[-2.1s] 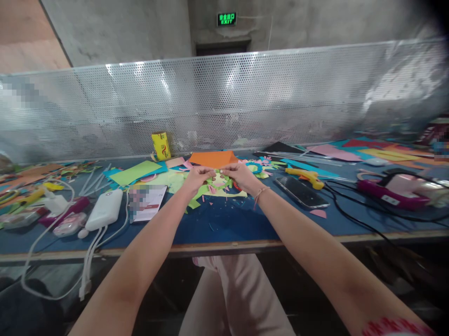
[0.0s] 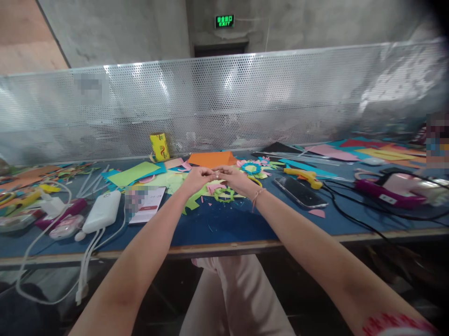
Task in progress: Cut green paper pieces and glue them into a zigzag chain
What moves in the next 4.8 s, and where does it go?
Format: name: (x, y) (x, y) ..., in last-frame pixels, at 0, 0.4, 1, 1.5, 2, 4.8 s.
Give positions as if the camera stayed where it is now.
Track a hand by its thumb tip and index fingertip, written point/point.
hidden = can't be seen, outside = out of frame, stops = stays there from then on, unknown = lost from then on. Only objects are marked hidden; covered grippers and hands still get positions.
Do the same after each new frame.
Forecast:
left hand: (218, 177)/(216, 179) (219, 177)/(217, 181) (217, 176)/(218, 178) (213, 181)/(208, 184) (154, 178)/(149, 182) (177, 152)/(177, 147)
right hand: (215, 175)/(212, 173) (215, 174)/(210, 173) (215, 173)/(210, 170) (221, 169)/(219, 169) (225, 169)/(222, 169) (242, 188)/(245, 187)

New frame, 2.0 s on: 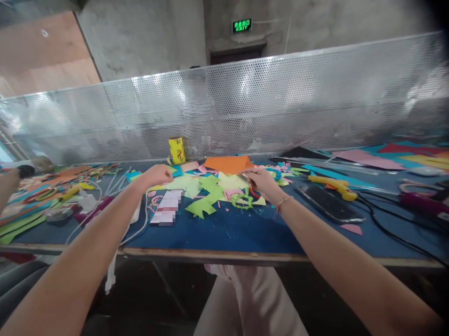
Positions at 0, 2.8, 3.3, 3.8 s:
yellow paper sheet: hidden (200, 159) (198, 148) hidden
red and yellow scissors: hidden (256, 188) (258, 187) (266, 168)
left hand: (173, 180)/(168, 184) (195, 156)/(195, 151) (194, 158)/(191, 155) unknown
right hand: (244, 174)/(241, 174) (261, 195)/(265, 193) (263, 194)/(269, 194) (257, 169)/(264, 176)

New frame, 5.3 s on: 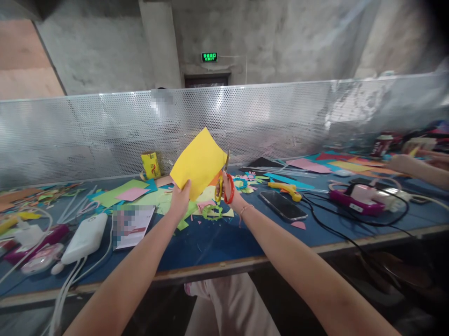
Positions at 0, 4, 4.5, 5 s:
yellow paper sheet: hidden (168, 173) (166, 170) (158, 167)
red and yellow scissors: (226, 180) (210, 192) stops
right hand: (223, 172)/(220, 182) (205, 181)/(208, 198) stops

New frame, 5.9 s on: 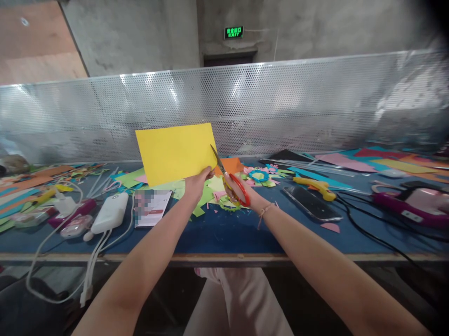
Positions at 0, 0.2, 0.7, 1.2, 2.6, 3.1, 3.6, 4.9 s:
yellow paper sheet: (177, 153) (179, 144) (182, 140) (185, 138) (197, 137) (206, 139) (222, 155) (207, 164)
left hand: (212, 167)/(209, 167) (209, 165)/(206, 165) (207, 163)/(207, 164) (208, 164)/(209, 165) (208, 164)/(202, 160) (211, 166)/(206, 161) (203, 162)/(200, 162) (206, 165)/(204, 160)
right hand: (223, 172)/(228, 186) (221, 175)/(228, 185) (219, 176)/(225, 188) (219, 175)/(224, 190) (216, 183)/(227, 185) unknown

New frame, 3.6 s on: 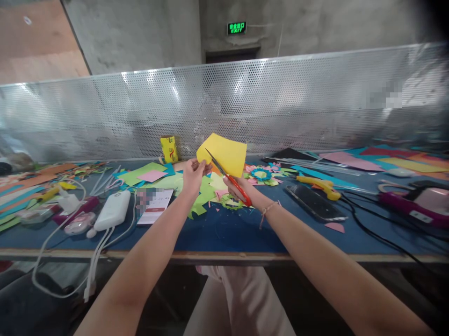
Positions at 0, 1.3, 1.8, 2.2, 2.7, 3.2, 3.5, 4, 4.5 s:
yellow paper sheet: (224, 153) (210, 162) (209, 165) (215, 165) (216, 166) (217, 168) stops

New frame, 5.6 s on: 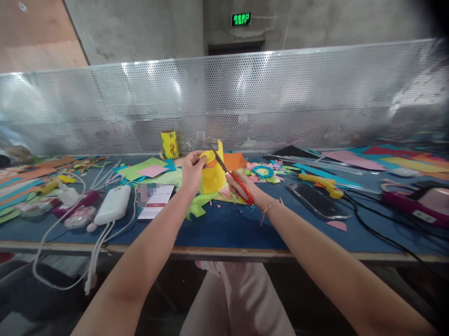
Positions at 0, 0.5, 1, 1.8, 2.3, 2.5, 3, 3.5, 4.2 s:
green zigzag paper ring: hidden hidden hidden hidden hidden hidden (245, 195) (245, 195) (237, 186)
yellow paper sheet: (214, 174) (216, 176) (224, 175) (229, 183) (229, 183) (229, 183) (240, 169) (237, 165) (237, 165)
red and yellow scissors: (230, 175) (232, 176) (233, 176) (234, 175) (234, 177) (233, 176) (251, 164) (263, 175) (288, 182)
small yellow paper circle: (208, 158) (209, 158) (211, 159) (210, 158) (212, 159) (212, 160) (211, 162) (233, 188) (223, 182)
left hand: (206, 156)/(204, 154) (208, 156)/(206, 153) (209, 157)/(208, 153) (206, 157)/(201, 157) (209, 158)/(204, 158) (209, 158)/(204, 158) (209, 162)/(208, 161) (233, 189)/(228, 186) (224, 185)/(222, 181)
right hand: (223, 174)/(233, 182) (222, 173)/(233, 183) (228, 171)/(234, 187) (228, 171)/(235, 181) (226, 171)/(234, 181) (224, 172)/(233, 180) (243, 169)/(257, 163) (263, 177)/(269, 172) (237, 182)/(244, 180)

